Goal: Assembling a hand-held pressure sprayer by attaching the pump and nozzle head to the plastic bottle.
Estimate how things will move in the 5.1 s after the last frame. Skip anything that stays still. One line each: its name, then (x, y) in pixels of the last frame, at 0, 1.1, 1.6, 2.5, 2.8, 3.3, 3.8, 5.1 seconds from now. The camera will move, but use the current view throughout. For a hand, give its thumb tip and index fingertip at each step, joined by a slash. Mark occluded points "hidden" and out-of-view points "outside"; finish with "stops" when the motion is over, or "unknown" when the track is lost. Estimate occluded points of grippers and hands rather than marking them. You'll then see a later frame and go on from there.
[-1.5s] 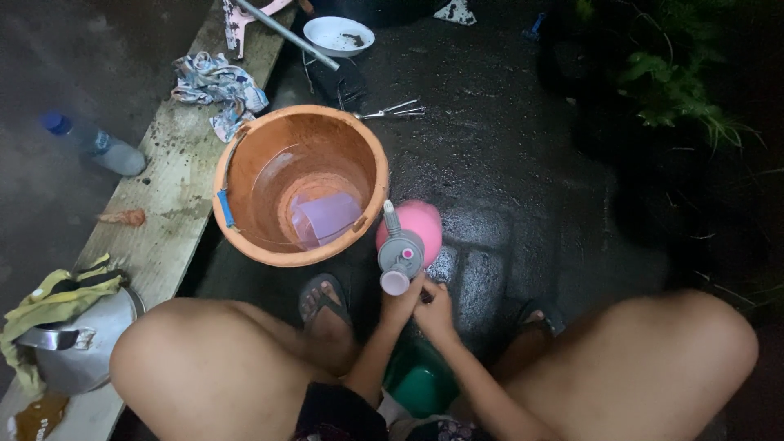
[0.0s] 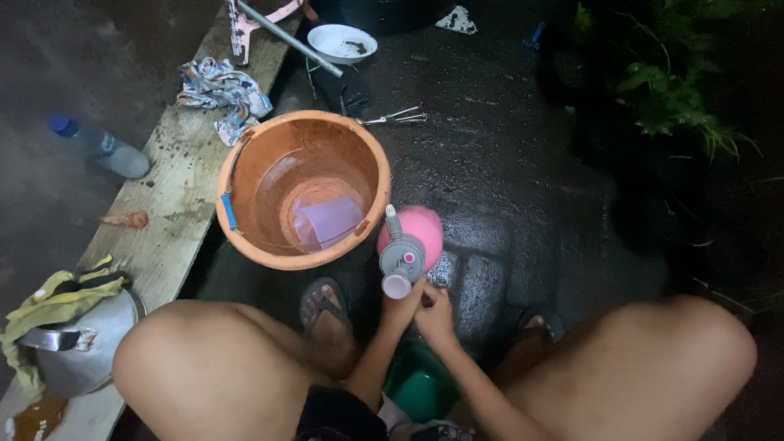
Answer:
pink pressure sprayer with grey pump head: (408, 249) (449, 276) (455, 262) (458, 270) (460, 278) (467, 276) (464, 261) (464, 283)
left hand: (430, 273)/(411, 267) (458, 314)/(445, 320) (474, 293)/(460, 281) (441, 310)/(437, 311) (442, 317)/(439, 316) (476, 343)/(455, 328) (496, 334)/(460, 322) (507, 331)/(517, 316)
right hand: (412, 299)/(410, 291) (437, 321)/(428, 320) (500, 281)/(502, 265) (471, 370)/(479, 366) (500, 433)/(506, 425) (543, 403)/(540, 416) (513, 319)/(515, 338) (508, 348)/(516, 341)

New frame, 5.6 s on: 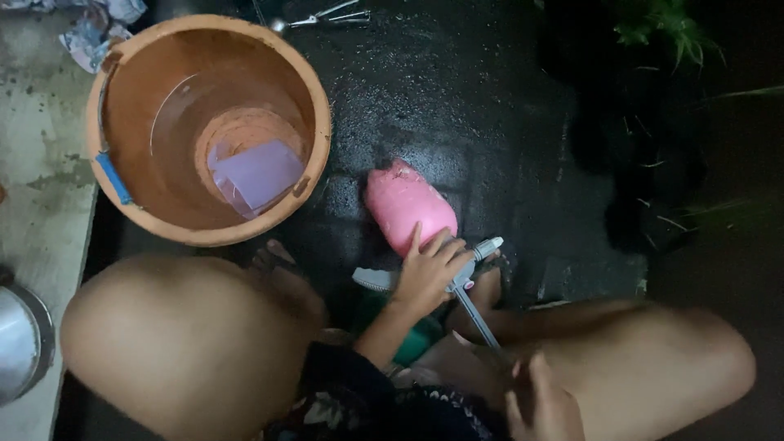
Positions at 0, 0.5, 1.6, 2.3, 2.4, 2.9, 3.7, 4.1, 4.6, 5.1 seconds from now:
pink pressure sprayer with grey pump head: (424, 227) (418, 212) (419, 223) (409, 205) (409, 212) (416, 222) (408, 207) (416, 220) (419, 214) (415, 203)
left hand: (449, 295)/(471, 253) (441, 262)/(470, 233) (439, 289)/(467, 249) (447, 259)/(463, 238) (447, 255)/(462, 237) (439, 286)/(463, 249) (445, 257)/(465, 231) (440, 284)/(462, 244) (437, 288)/(463, 243) (451, 245)/(464, 224)
right hand: (509, 391)/(520, 363) (485, 289)/(493, 288) (507, 382)/(513, 395) (447, 262)/(446, 268) (444, 265)/(448, 277) (503, 388)/(508, 400) (454, 254)/(456, 271) (486, 333)/(487, 345) (493, 346)/(497, 366) (451, 247)/(451, 268)

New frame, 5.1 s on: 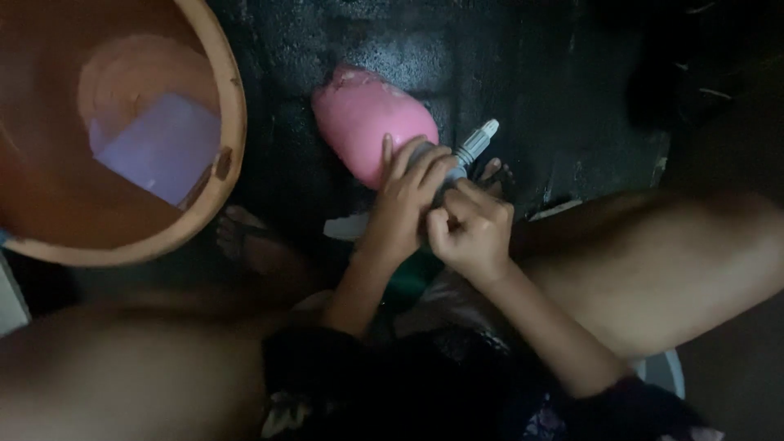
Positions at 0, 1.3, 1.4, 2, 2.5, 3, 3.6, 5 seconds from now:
pink pressure sprayer with grey pump head: (392, 142) (390, 155) (387, 155) (391, 157) (406, 174) (385, 130) (390, 134) (414, 171)
left hand: (447, 187)/(461, 160) (441, 216)/(463, 198) (446, 219)/(462, 200) (433, 222)/(459, 185) (438, 245)/(471, 201) (441, 201)/(465, 158) (452, 196)/(465, 181) (450, 250)/(477, 208)
right hand: (447, 199)/(451, 224) (462, 266)/(461, 269) (440, 250)/(439, 262) (464, 275)/(465, 288) (537, 366)/(538, 402) (487, 259)/(475, 280) (451, 217)/(443, 232) (501, 358)/(512, 340)

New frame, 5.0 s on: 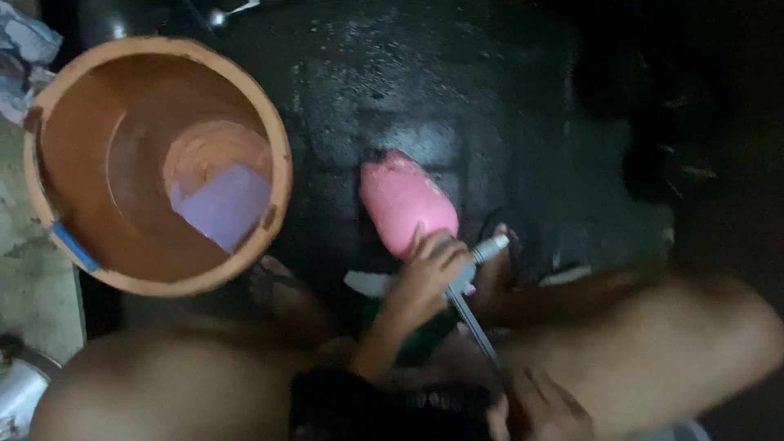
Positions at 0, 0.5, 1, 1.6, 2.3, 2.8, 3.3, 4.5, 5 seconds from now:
pink pressure sprayer with grey pump head: (420, 224) (409, 201) (402, 186) (416, 225) (421, 233) (409, 210) (409, 205) (432, 247) (428, 225)
left hand: (450, 294)/(472, 256) (454, 260)/(465, 235) (453, 253)/(465, 240) (438, 285)/(469, 258) (472, 302)/(478, 264) (446, 267)/(475, 241) (461, 261)/(479, 244) (477, 310)/(487, 275) (470, 287)/(493, 268)

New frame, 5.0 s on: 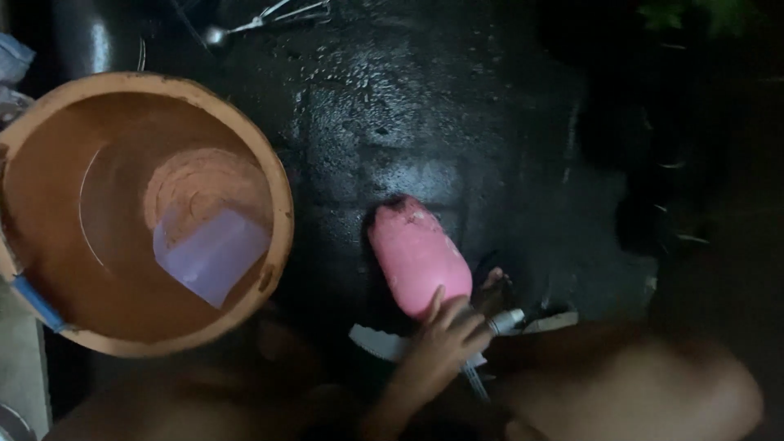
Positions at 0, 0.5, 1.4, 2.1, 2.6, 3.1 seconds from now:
pink pressure sprayer with grey pump head: (430, 277) (430, 269) (437, 300) (438, 280) (435, 266) (439, 276)
left hand: (471, 348)/(496, 330) (471, 338)/(490, 319) (454, 367)/(491, 338) (477, 360)/(502, 320) (486, 326)/(504, 311) (494, 341)/(509, 328)

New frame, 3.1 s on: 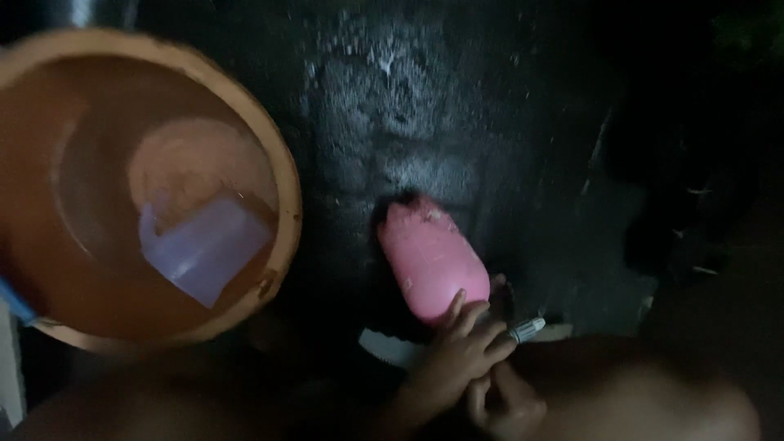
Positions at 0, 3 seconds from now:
left hand: (496, 355)/(513, 343) (490, 292)/(483, 275)
right hand: (489, 376)/(481, 369) (472, 293)/(459, 284)

